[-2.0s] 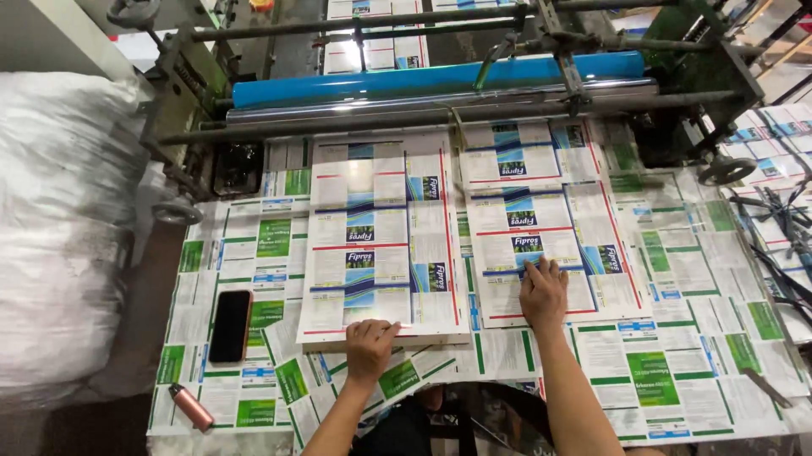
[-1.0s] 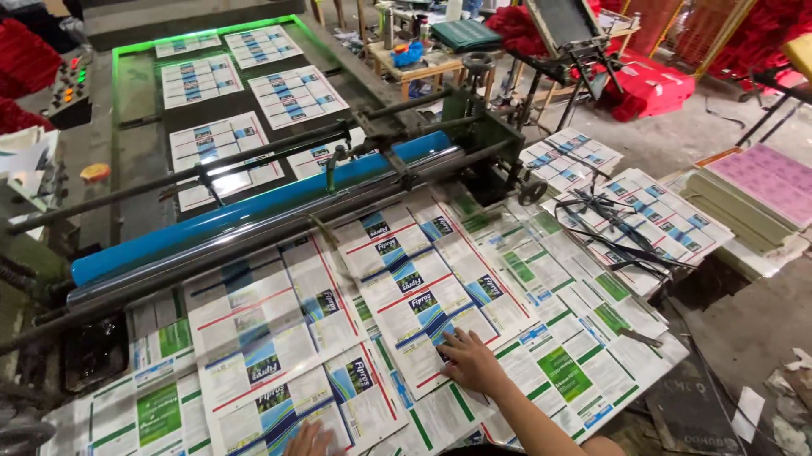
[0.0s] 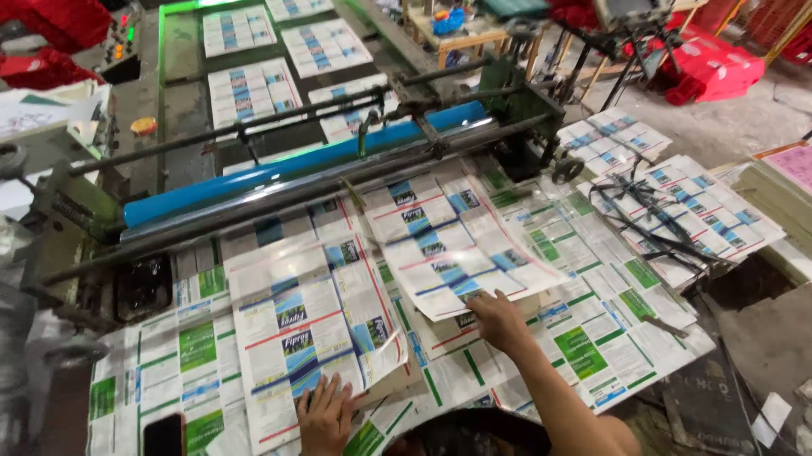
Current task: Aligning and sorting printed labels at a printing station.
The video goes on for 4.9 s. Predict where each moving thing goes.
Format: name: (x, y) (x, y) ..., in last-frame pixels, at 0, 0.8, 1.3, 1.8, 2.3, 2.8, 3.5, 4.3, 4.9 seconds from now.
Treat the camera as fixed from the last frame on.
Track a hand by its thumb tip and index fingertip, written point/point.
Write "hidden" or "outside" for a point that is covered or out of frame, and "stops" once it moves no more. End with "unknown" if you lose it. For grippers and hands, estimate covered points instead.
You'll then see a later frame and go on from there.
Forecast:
printed label sheet: (317, 336) (324, 315) (324, 315) (323, 317) (322, 321) (317, 318) (303, 303) (269, 126) (269, 126)
printed label sheet: (457, 241) (440, 235) (442, 224) (328, 116) stops
left hand: (350, 399)/(349, 383) (359, 402)/(352, 386) (360, 399)/(353, 382) (360, 402)/(353, 385) (343, 379)/(337, 383) (354, 408)/(358, 396) (339, 370)/(344, 363) (364, 418)/(356, 389) (355, 405)/(349, 389)
right hand: (479, 313)/(469, 306) (474, 325)/(459, 313) (463, 305)/(452, 294) (465, 302)/(449, 283) (462, 300)/(450, 283) (463, 302)/(451, 286) (466, 304)/(454, 286) (474, 338)/(469, 312) (475, 344)/(470, 318)

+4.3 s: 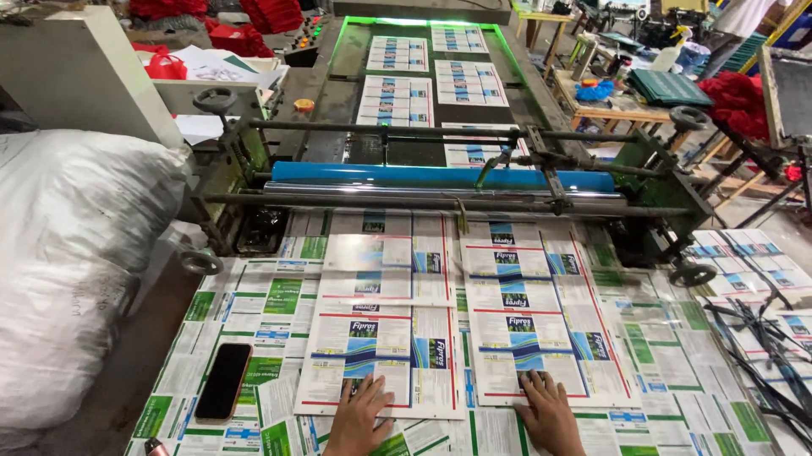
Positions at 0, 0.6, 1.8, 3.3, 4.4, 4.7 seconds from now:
printed label sheet: (381, 355) (381, 355) (381, 355) hidden (432, 264) (423, 266)
printed label sheet: (539, 317) (539, 317) (522, 296) (517, 140) stops
left hand: (389, 425)/(392, 395) (387, 409)/(385, 392) (381, 399)/(376, 398) unknown
right hand: (520, 403)/(524, 374) (519, 409)/(523, 381) (535, 401)/(522, 383) (521, 365)/(516, 346) (526, 354)/(522, 336) (525, 353)/(523, 336)

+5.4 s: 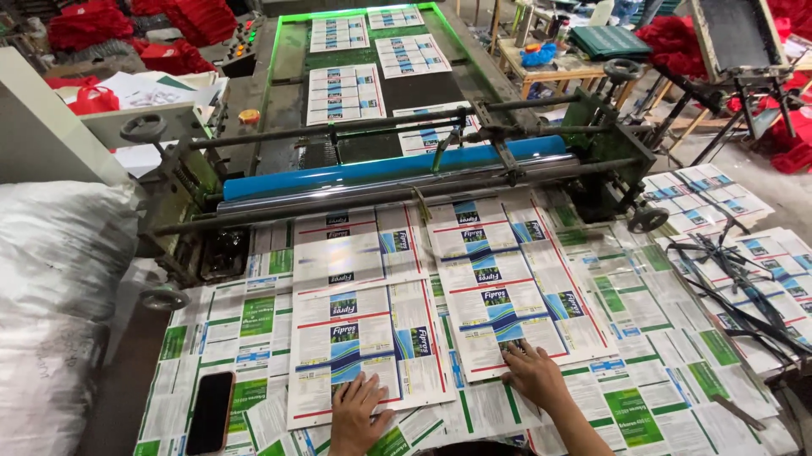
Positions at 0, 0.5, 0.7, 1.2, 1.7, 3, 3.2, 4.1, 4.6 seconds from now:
printed label sheet: (368, 345) (374, 331) (376, 314) (368, 300) (355, 307) (364, 295) (363, 277) (352, 137) (352, 137)
printed label sheet: (514, 281) (518, 270) (515, 275) (504, 274) (493, 252) (432, 125) stops
left hand: (392, 412)/(385, 388) (373, 400)/(373, 385) (377, 395)/(375, 380) (380, 394)/(376, 392) (382, 396)/(378, 394) (375, 382)/(383, 374) (376, 364)/(383, 357) (387, 409)/(381, 390) (381, 399)/(378, 395)
right hand: (505, 377)/(502, 351) (525, 342)/(520, 335) (519, 362)/(514, 354) (512, 361)/(495, 343) (499, 333)/(487, 314) (500, 327)/(496, 310) (500, 325)/(496, 309) (502, 372)/(500, 348) (520, 360)/(508, 346)

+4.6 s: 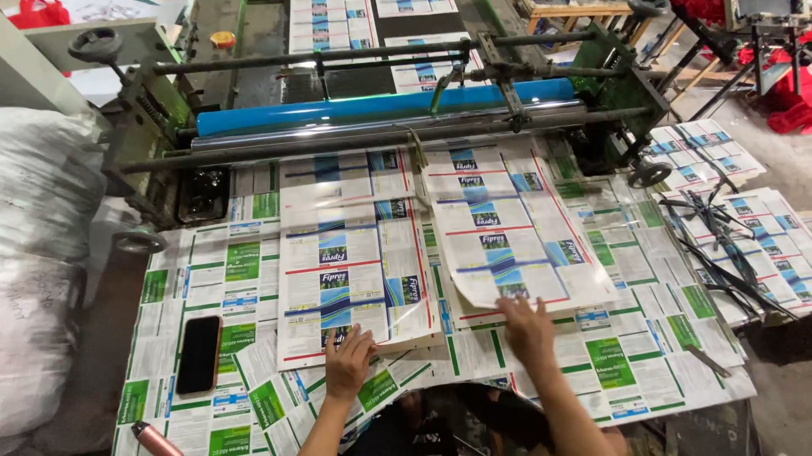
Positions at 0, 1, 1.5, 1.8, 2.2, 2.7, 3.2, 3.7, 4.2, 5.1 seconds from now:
printed label sheet: (355, 279) (399, 212) (416, 238) (411, 247) (384, 257) (365, 221) (340, 203) (368, 45) stops
printed label sheet: hidden hidden hidden hidden hidden hidden (350, 306) (350, 306) (345, 282) (362, 261)
printed label sheet: (514, 231) (500, 199) (432, 59) stops
printed label sheet: hidden (543, 256) (543, 256) (543, 256) (543, 256) (543, 256) (543, 256) (543, 256) (496, 232) (518, 212)
left hand: (374, 345)/(370, 342) (374, 346)/(371, 344) (374, 345)/(371, 341) (361, 329)/(370, 315) (370, 365)/(382, 348) (368, 333)/(378, 320) (367, 297)/(372, 288) (372, 364)/(363, 336) (362, 344)/(361, 341) (361, 342)/(358, 339)
right hand: (513, 311)/(502, 298) (485, 280)/(472, 264) (487, 274)/(483, 259) (486, 273)/(483, 261) (488, 273)/(485, 261) (488, 273)/(484, 262) (485, 274)/(485, 261) (496, 326)/(504, 291) (517, 291)/(510, 285) (498, 303)/(489, 290)

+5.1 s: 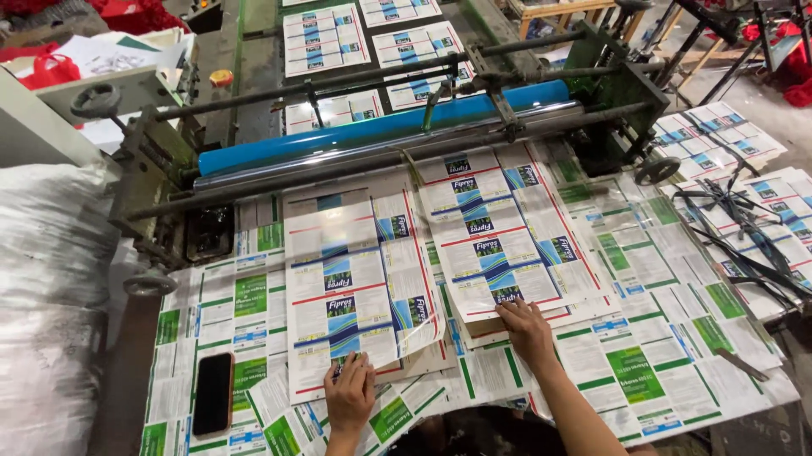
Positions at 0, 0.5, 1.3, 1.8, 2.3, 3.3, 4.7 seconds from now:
printed label sheet: (359, 291) (366, 289) (359, 300) (357, 273) (342, 258) (323, 102) (323, 102)
printed label sheet: hidden hidden hidden (374, 361) (374, 361) (353, 314) (358, 286)
printed label sheet: (507, 234) (505, 214) (414, 87) stops
printed label sheet: hidden (528, 280) (528, 280) (528, 280) (528, 280) (495, 256) (493, 222)
left hand: (370, 368)/(368, 365) (371, 368)/(368, 366) (369, 377)/(377, 366) (363, 357)/(371, 345) (373, 331)/(370, 321) (381, 365)/(381, 354) (383, 367)/(381, 355)
right hand: (507, 317)/(497, 305) (511, 299)/(499, 275) (507, 291)/(507, 274) (508, 291)/(509, 275) (503, 307)/(506, 289) (520, 292)/(519, 290) (496, 298)/(483, 283)

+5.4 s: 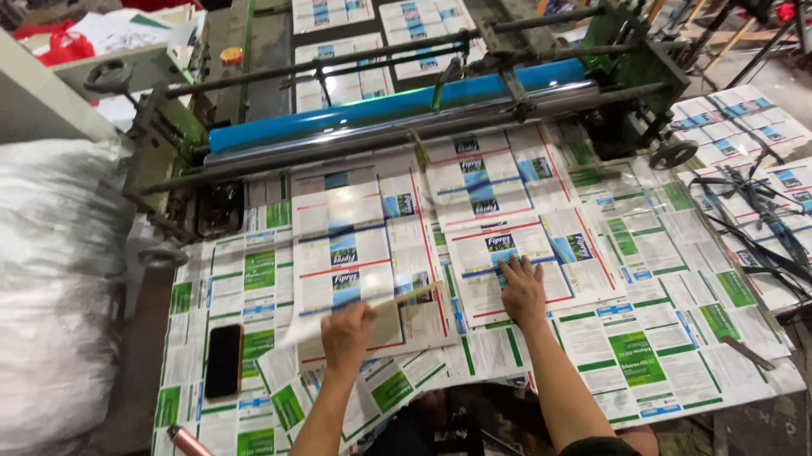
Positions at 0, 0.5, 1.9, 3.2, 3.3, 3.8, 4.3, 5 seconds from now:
printed label sheet: (362, 266) (364, 260) (334, 81) stops
printed label sheet: (527, 263) (527, 263) (527, 263) (507, 217) (506, 216) (508, 210) (508, 200) (494, 171)
left hand: (368, 315)/(368, 318) (381, 350)/(387, 340) (393, 355)/(389, 335) (386, 347)/(386, 334) (386, 347)/(386, 334) (385, 351)/(385, 337) (387, 349)/(388, 337) (372, 318)/(369, 320)
right hand: (508, 280)/(501, 260) (507, 277)/(504, 261) (507, 322)/(510, 290) (517, 312)/(501, 294) (510, 304)/(499, 288) (507, 290)/(497, 276) (508, 279)/(494, 262) (507, 281)/(495, 262)

